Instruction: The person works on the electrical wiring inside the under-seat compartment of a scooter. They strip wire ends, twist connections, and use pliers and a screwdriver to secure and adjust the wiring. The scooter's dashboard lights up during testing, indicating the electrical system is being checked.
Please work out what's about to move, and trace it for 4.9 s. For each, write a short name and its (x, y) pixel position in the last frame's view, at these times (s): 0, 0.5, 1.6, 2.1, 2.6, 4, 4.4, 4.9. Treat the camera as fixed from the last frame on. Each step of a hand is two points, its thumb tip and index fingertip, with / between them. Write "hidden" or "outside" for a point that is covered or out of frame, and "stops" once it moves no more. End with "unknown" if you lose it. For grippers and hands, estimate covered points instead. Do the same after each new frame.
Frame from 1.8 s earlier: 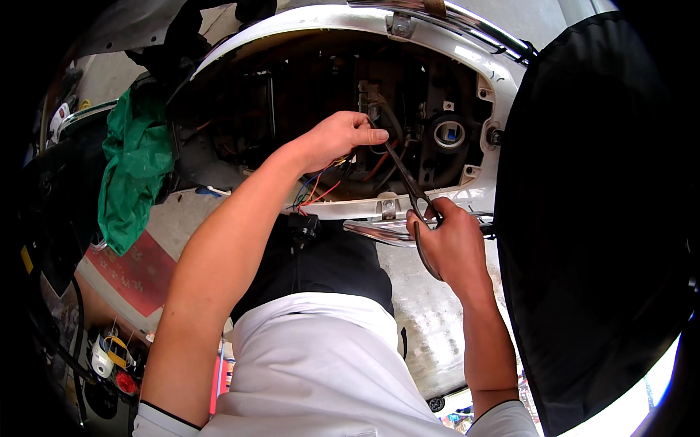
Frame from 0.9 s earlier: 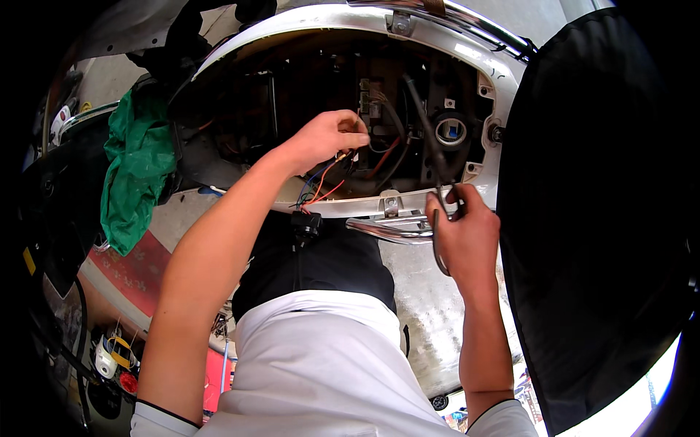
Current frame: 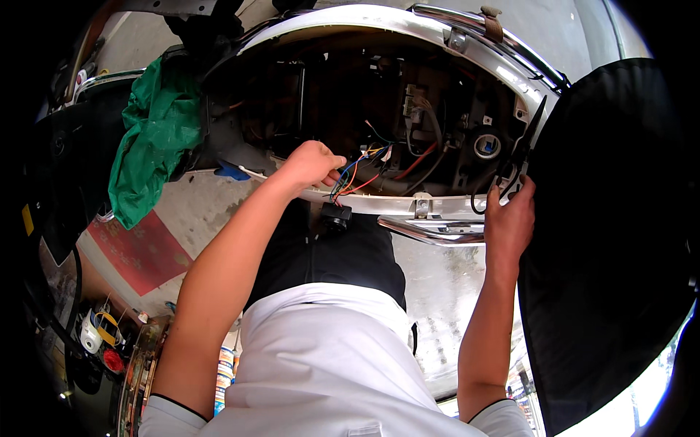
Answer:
green-handled screwdriver: hidden hidden hidden (423, 231) (401, 214) (422, 207) (430, 171) (210, 196)
colored wire harness with black module: (347, 181) (338, 182) (356, 160) (357, 176) (363, 175) (361, 174) (363, 164) (365, 159)
left hand: (345, 160)/(338, 169) (320, 164)/(318, 153) (377, 192)/(376, 175) (357, 197)/(362, 185) (338, 192)/(357, 184) (368, 201)/(370, 201) (389, 190)/(382, 185) (389, 176)/(394, 166)
right hand: (500, 187)/(520, 179) (385, 190)/(389, 186) (235, 209)/(242, 210) (385, 218)/(389, 208) (369, 208)/(375, 201) (388, 201)/(389, 198) (409, 180)/(407, 166) (228, 204)/(233, 200)

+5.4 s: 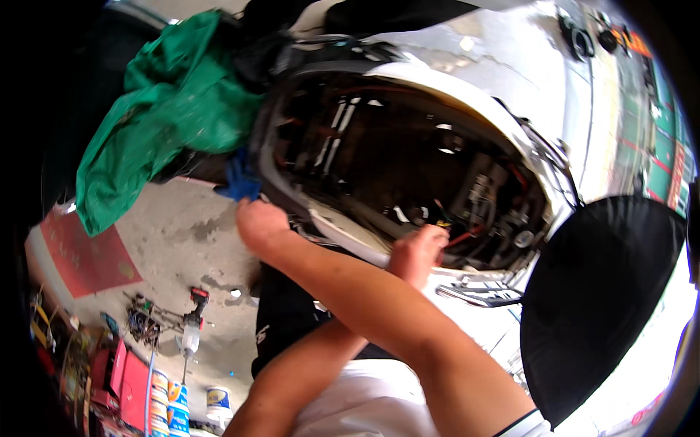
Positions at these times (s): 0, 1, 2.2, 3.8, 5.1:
colored wire harness with black module: (443, 227) (400, 247) (414, 242) (425, 256) (419, 249)
left hand: (442, 243)/(444, 238) (419, 219)/(413, 218) (436, 205)/(435, 207) (444, 219)/(447, 214) (440, 216)/(440, 221)
right hand: (253, 216)/(255, 211) (434, 225)/(429, 220) (447, 211)/(443, 212) (455, 213)/(445, 215) (453, 223)/(447, 222)

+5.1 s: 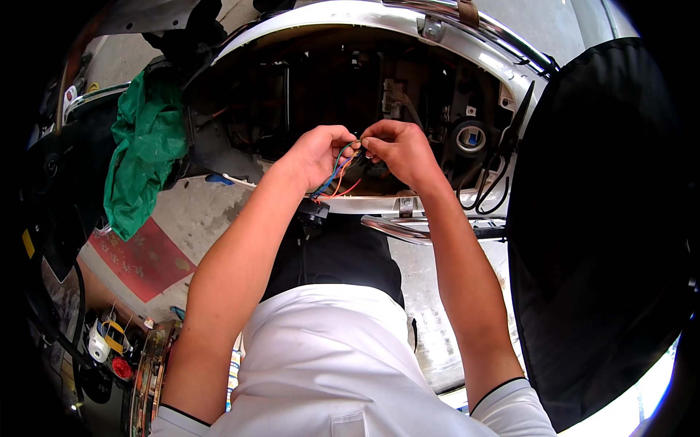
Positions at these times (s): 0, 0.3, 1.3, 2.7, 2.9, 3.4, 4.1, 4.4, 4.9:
left hand: (351, 137)/(355, 143) (354, 140)/(348, 127) (357, 148)/(354, 141) (358, 140)/(357, 149) (352, 151)/(355, 156) (349, 155)/(350, 152) (341, 168)/(342, 171) (337, 177)/(341, 174) (338, 165)/(342, 160)
right hand: (365, 140)/(363, 141) (366, 139)/(365, 141) (371, 141)/(370, 141) (383, 144)/(383, 143) (349, 170)/(356, 179) (352, 174)/(350, 183) (347, 167)/(343, 166) (343, 161)/(340, 165) (353, 157)/(349, 164)

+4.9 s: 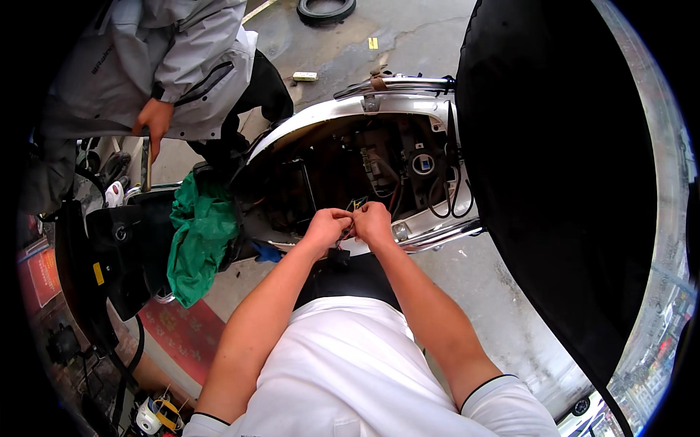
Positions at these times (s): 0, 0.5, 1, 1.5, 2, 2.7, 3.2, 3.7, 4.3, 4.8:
colored wire harness with black module: (347, 229) (351, 230) (344, 225) (352, 222) (358, 214) (358, 216) (358, 215) (358, 216) (356, 221) (353, 223)
left hand: (347, 220)/(351, 217) (356, 217)/(359, 220) (338, 203)/(339, 207) (351, 236)/(346, 228) (349, 237)/(350, 224) (354, 238)/(351, 222) (354, 238)/(352, 222) (354, 238)/(351, 222) (348, 236)/(350, 223) (344, 237)/(348, 226)
right hand: (355, 211)/(355, 218) (359, 212)/(356, 217) (374, 225)/(377, 226) (378, 220)/(384, 219) (432, 160)/(437, 154) (426, 133)/(436, 130) (433, 162)/(435, 152) (425, 157)/(433, 152) (377, 249)/(369, 240) (367, 249)/(364, 247)

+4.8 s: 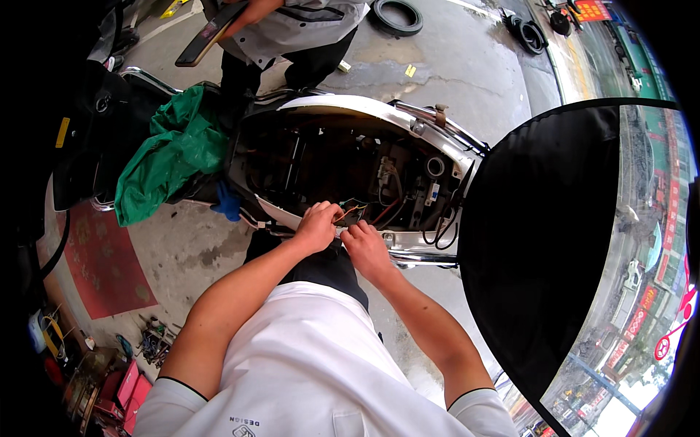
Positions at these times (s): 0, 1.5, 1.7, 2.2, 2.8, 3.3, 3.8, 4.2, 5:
left hand: (331, 224)/(338, 216) (327, 226)/(331, 218) (327, 226)/(331, 218) (329, 228)/(333, 220) (332, 230)/(334, 224) (329, 230)/(332, 224) (331, 231)/(334, 223) (331, 233)/(337, 227) (291, 225)/(289, 224)
right hand: (350, 244)/(349, 241) (349, 232)/(343, 225) (350, 238)/(346, 227) (342, 245)/(341, 231) (351, 243)/(351, 237) (343, 231)/(347, 227) (350, 237)/(349, 218) (355, 240)/(352, 215) (358, 241)/(348, 220)

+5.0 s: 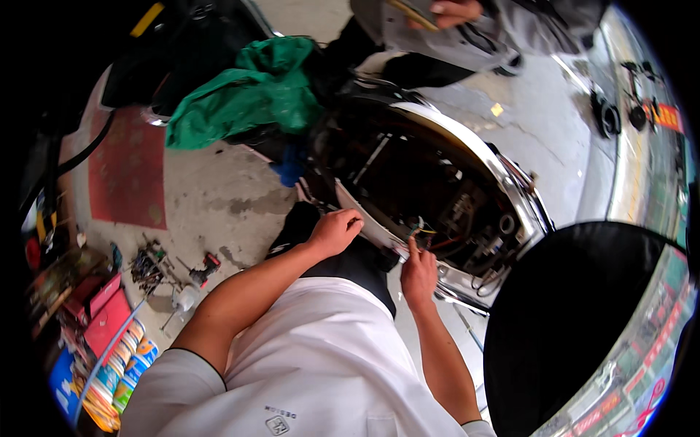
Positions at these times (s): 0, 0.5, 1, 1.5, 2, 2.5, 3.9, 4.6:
colored wire harness with black module: (413, 239) (417, 254) (418, 256) (417, 254) (409, 247) (405, 237) stops
black key fob with keys: hidden hidden hidden hidden (267, 157) (325, 191) (319, 211) (314, 209)
blue work glove: (289, 167) (298, 157) (301, 160) (300, 161) (300, 161) hidden hidden hidden
left hand: (359, 222)/(356, 220) (297, 164)/(291, 160) (301, 165)/(301, 154) (290, 158)/(292, 146) (270, 172)/(276, 150) (343, 230)/(344, 150) (319, 228)/(344, 195) (315, 226)/(337, 194)
right hand: (412, 261)/(412, 238) (425, 269)/(425, 245) (427, 272)/(428, 247) (421, 269)/(421, 246) (414, 264)/(417, 244) (407, 253)/(411, 234) stops

